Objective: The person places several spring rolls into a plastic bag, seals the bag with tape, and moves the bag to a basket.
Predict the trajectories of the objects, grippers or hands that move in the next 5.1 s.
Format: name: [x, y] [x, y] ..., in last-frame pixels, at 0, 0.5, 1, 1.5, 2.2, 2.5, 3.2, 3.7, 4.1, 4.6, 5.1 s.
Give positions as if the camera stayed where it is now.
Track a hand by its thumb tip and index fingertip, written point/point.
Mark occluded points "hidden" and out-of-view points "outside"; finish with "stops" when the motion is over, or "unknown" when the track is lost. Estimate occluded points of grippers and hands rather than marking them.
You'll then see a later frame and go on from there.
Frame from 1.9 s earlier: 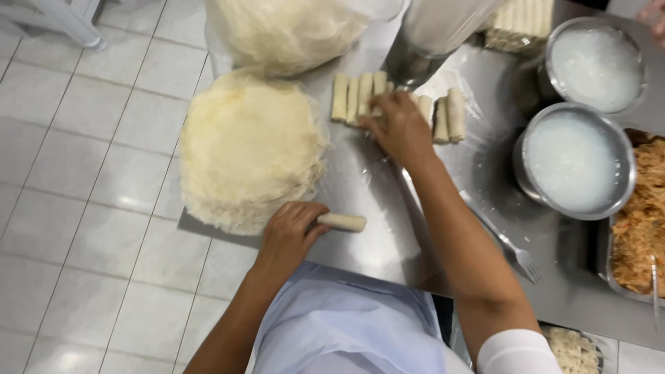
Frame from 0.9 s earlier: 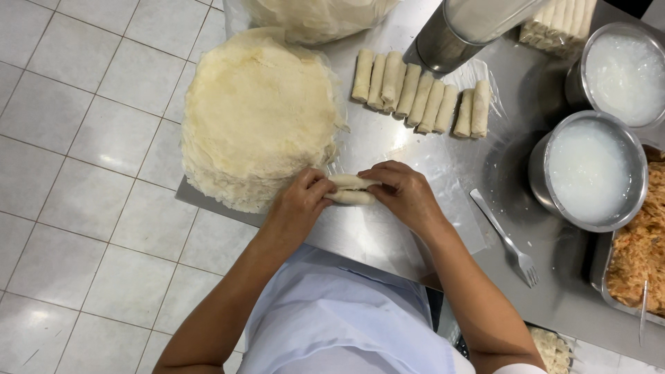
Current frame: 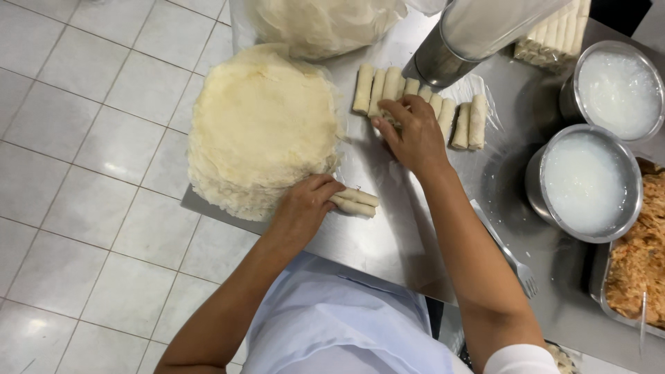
spring roll: [391, 91] [358, 181] [361, 184] [354, 175] [355, 177] [355, 176] [365, 178] [374, 179] [367, 178] [360, 180] [357, 187]
left hand: [332, 206]/[342, 190] [340, 222]/[348, 155] [339, 212]/[355, 168] [338, 211]/[343, 190] [339, 212]/[342, 192] [338, 212]/[342, 193] [344, 213]/[347, 192] [350, 214]/[354, 194] [347, 213]/[350, 190] [342, 212]/[353, 162] [340, 214]/[352, 180]
right hand: [379, 119]/[385, 102] [376, 189]/[366, 174] [365, 206]/[365, 175] [370, 186]/[362, 179] [372, 189]/[364, 188] [366, 194]/[362, 191] [636, 282]/[632, 264] [590, 320]/[637, 315] [570, 271]/[568, 264] [376, 185]/[367, 171] [359, 214]/[359, 177]

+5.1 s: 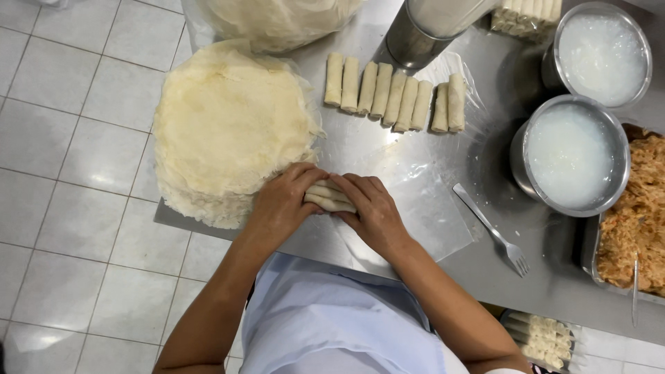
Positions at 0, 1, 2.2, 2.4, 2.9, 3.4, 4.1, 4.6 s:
spring roll: [328, 204] [521, 259] [467, 273] [477, 277] [473, 272] [420, 224] [376, 200] [390, 215]
spring roll: [329, 193] [514, 243] [465, 259] [473, 264] [474, 261] [434, 220] [388, 195] [403, 212]
spring roll: [332, 184] [505, 229] hidden hidden [467, 250] [443, 216] [397, 188] hidden
clear plastic bag: [416, 208] [401, 205] [413, 198] [413, 197] [415, 198] [409, 212] [432, 234] [425, 232]
left hand: [319, 212]/[328, 176] [425, 260]/[427, 257] [429, 251]/[435, 223] [435, 247]/[432, 247] [434, 239]/[430, 240] [474, 262]/[465, 259] [465, 236]/[458, 223] [451, 176]/[443, 164]
right hand: [339, 210]/[333, 173] [521, 279]/[533, 237] [474, 286]/[460, 246] [487, 293]/[471, 253] [473, 284]/[469, 252] [431, 235]/[440, 225] [388, 234]/[403, 205] [389, 228]/[403, 196]

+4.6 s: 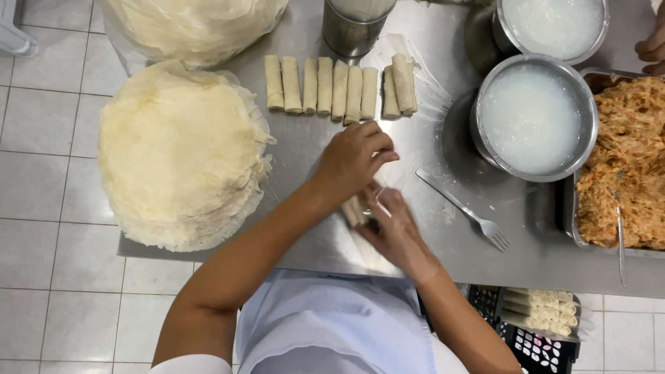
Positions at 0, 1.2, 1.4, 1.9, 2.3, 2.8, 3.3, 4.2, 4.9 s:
spring roll: [352, 211] [352, 185] stops
spring roll: [363, 206] [361, 178] stops
spring roll: [273, 82] [273, 82] [273, 82] [266, 75] [287, 217] stops
spring roll: [291, 84] [291, 84] [291, 84] [291, 84] [291, 76] [292, 201] [291, 199] [294, 203] [288, 203]
spring roll: [310, 85] [310, 85] [310, 85] [310, 85] [310, 85] [310, 85] [310, 85] [306, 79] [288, 189]
clear plastic bag: [384, 223] [387, 207] [375, 205] stops
left hand: [399, 163]/[390, 151] [325, 172]/[336, 158] [287, 129]/[298, 116] [268, 96]/[256, 45] [272, 225]/[272, 210] [269, 222]/[260, 196] [268, 224]/[269, 186] [272, 222]/[274, 201] [272, 232]/[264, 173]
right hand: [353, 224]/[361, 190] [385, 211]/[378, 205] [422, 249]/[407, 237] [367, 169]/[357, 149] [291, 114]/[290, 100] [313, 203]/[292, 195] [307, 201]/[289, 193] [307, 115]/[305, 99] [301, 194]/[284, 182]

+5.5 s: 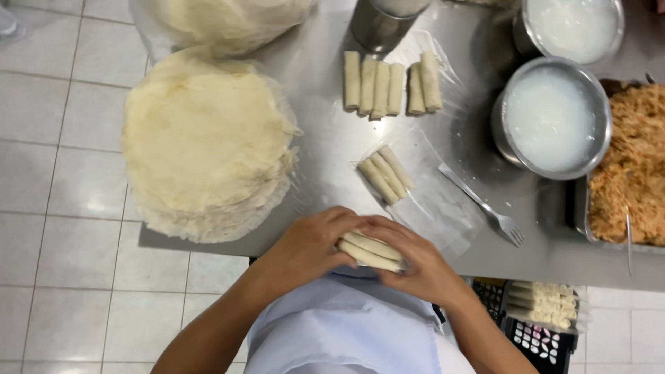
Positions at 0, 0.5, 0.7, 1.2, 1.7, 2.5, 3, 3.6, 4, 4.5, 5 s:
spring roll: [377, 182] [377, 182] [377, 182] [377, 182] [382, 179] [360, 230] [362, 219] [335, 212] [323, 209] [351, 207] [355, 209]
spring roll: [388, 175] [388, 175] [388, 175] [388, 175] [392, 174] [368, 220] [371, 210] [343, 203] [331, 200] [356, 196] [359, 197]
spring roll: [397, 167] [397, 167] [397, 167] [397, 167] [402, 169] [375, 212] [374, 200] [349, 193] [338, 190] [357, 185] [360, 186]
spring roll: [369, 258] [470, 274] [454, 233] [446, 224] [440, 203] [408, 222] [391, 198] [359, 185] [345, 180] [360, 172] [362, 172]
spring roll: [372, 246] [477, 264] [465, 225] [459, 215] [452, 195] [416, 213] [399, 187] [365, 174] [350, 169] [367, 161] [367, 160]
spring roll: [376, 238] [487, 257] [480, 219] [474, 210] [465, 187] [426, 204] [409, 177] [371, 163] [356, 157] [374, 150] [373, 148]
clear plastic bag: [418, 203] [432, 206] [435, 205] [431, 206] [432, 197] [416, 213] [415, 205] [414, 204] [380, 199] [400, 193] [426, 175]
left hand: [357, 269]/[369, 231] [365, 182]/[404, 152] [366, 183]/[400, 159] [370, 181]/[401, 153] [373, 181]/[400, 154] [351, 226]/[372, 193] [343, 217]/[364, 194] [419, 183]/[425, 164] [444, 197]/[441, 194] [348, 159]/[348, 128] [390, 202]/[393, 196]
right hand: [382, 268]/[366, 233] [471, 287]/[472, 255] [452, 243]/[462, 220] [442, 236]/[457, 209] [436, 210]/[448, 185] [408, 227]/[414, 201] [421, 222]/[425, 192] [419, 204]/[409, 181] [402, 214]/[397, 204] [412, 198]/[398, 173] [468, 178]/[467, 169]

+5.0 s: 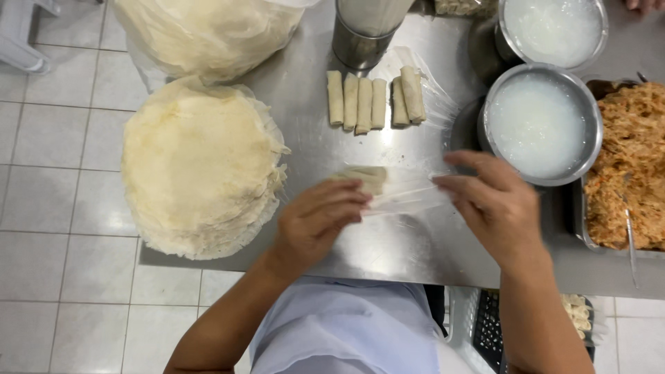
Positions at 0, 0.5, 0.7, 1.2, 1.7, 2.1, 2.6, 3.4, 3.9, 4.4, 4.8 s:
spring roll: [338, 222] [337, 226] [337, 227] [327, 219] [328, 217] [374, 231] stops
spring roll: [341, 211] [341, 214] [340, 215] [336, 211] [336, 207] [382, 221] stops
spring roll: [344, 199] [344, 201] [344, 202] [343, 201] [342, 197] [386, 211] stops
spring roll: [345, 186] [344, 187] [343, 187] [350, 192] [349, 186] [392, 201] stops
spring roll: [349, 174] [345, 174] [344, 173] [358, 182] [357, 178] [396, 190] stops
spring roll: [353, 163] [348, 162] [345, 161] [365, 173] [365, 170] [402, 179] stops
spring roll: [335, 98] [335, 98] [335, 98] [335, 98] [335, 98] [335, 98] [325, 100] [306, 220] stops
spring roll: [412, 93] [412, 93] [412, 93] [412, 93] [412, 93] [412, 93] [412, 93] [303, 204] [303, 211] stops
spring roll: [350, 102] [350, 102] [350, 102] [350, 102] [350, 102] [350, 102] [350, 102] [350, 102] [350, 102] [330, 128] [315, 168]
clear plastic bag: [390, 190] [380, 202] [373, 207] [374, 215] [364, 208] [410, 221] [418, 221] stops
left hand: [362, 217]/[366, 210] [329, 184]/[335, 181] [330, 182]/[323, 131] [295, 190]/[296, 156] [311, 182]/[316, 151] [336, 143]/[338, 128] [317, 131]/[314, 83] [291, 230]/[278, 213] [291, 224]/[293, 207] [290, 226]/[292, 208] [294, 240]/[289, 191]
right hand: [442, 190]/[440, 181] [423, 205]/[430, 208] [425, 248]/[413, 245] [393, 257]/[384, 245] [363, 231]/[360, 231] [435, 238]/[427, 232] [455, 157]/[450, 141] [316, 213]/[304, 202] [306, 230]/[303, 211] [345, 148]/[337, 129] [330, 180]/[317, 168]

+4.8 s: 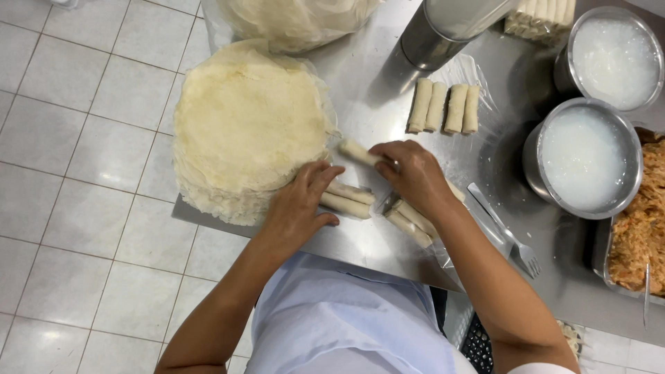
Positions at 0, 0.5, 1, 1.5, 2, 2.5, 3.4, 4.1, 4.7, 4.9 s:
spring roll: [345, 206] [348, 203] [358, 204] [396, 251] [572, 310] [529, 298] [518, 284] [546, 268] [501, 281] [508, 266]
spring roll: [350, 193] [352, 191] [362, 191] [407, 242] [590, 305] [546, 291] [534, 276] [545, 257] [518, 273] [525, 259]
spring roll: [362, 154] [355, 180] [363, 181] [403, 233] [591, 298] [540, 282] [530, 270] [521, 267] [514, 265] [520, 251]
clear plastic bag: [447, 234] [447, 234] [447, 234] [447, 234] [447, 234] [457, 225] stops
metal fork: [506, 231] [506, 231] [506, 231] [506, 231] [506, 231] [506, 231] [472, 235] [498, 214] [529, 205] [529, 205]
left hand: [335, 220]/[344, 169] [333, 211]/[353, 158] [357, 211]/[356, 170] [391, 259]/[400, 219] [475, 246]/[478, 227] [491, 252]/[485, 251] [410, 228]/[441, 196] [411, 227]/[441, 206] [409, 229]/[437, 196] [409, 219]/[438, 192]
right hand: [380, 168]/[370, 154] [364, 187]/[357, 175] [360, 217]/[375, 170] [407, 265]/[403, 219] [566, 321]/[588, 295] [525, 305]/[537, 283] [518, 297]/[530, 270] [548, 282]/[552, 260] [497, 285]/[510, 268] [501, 275]/[515, 257]

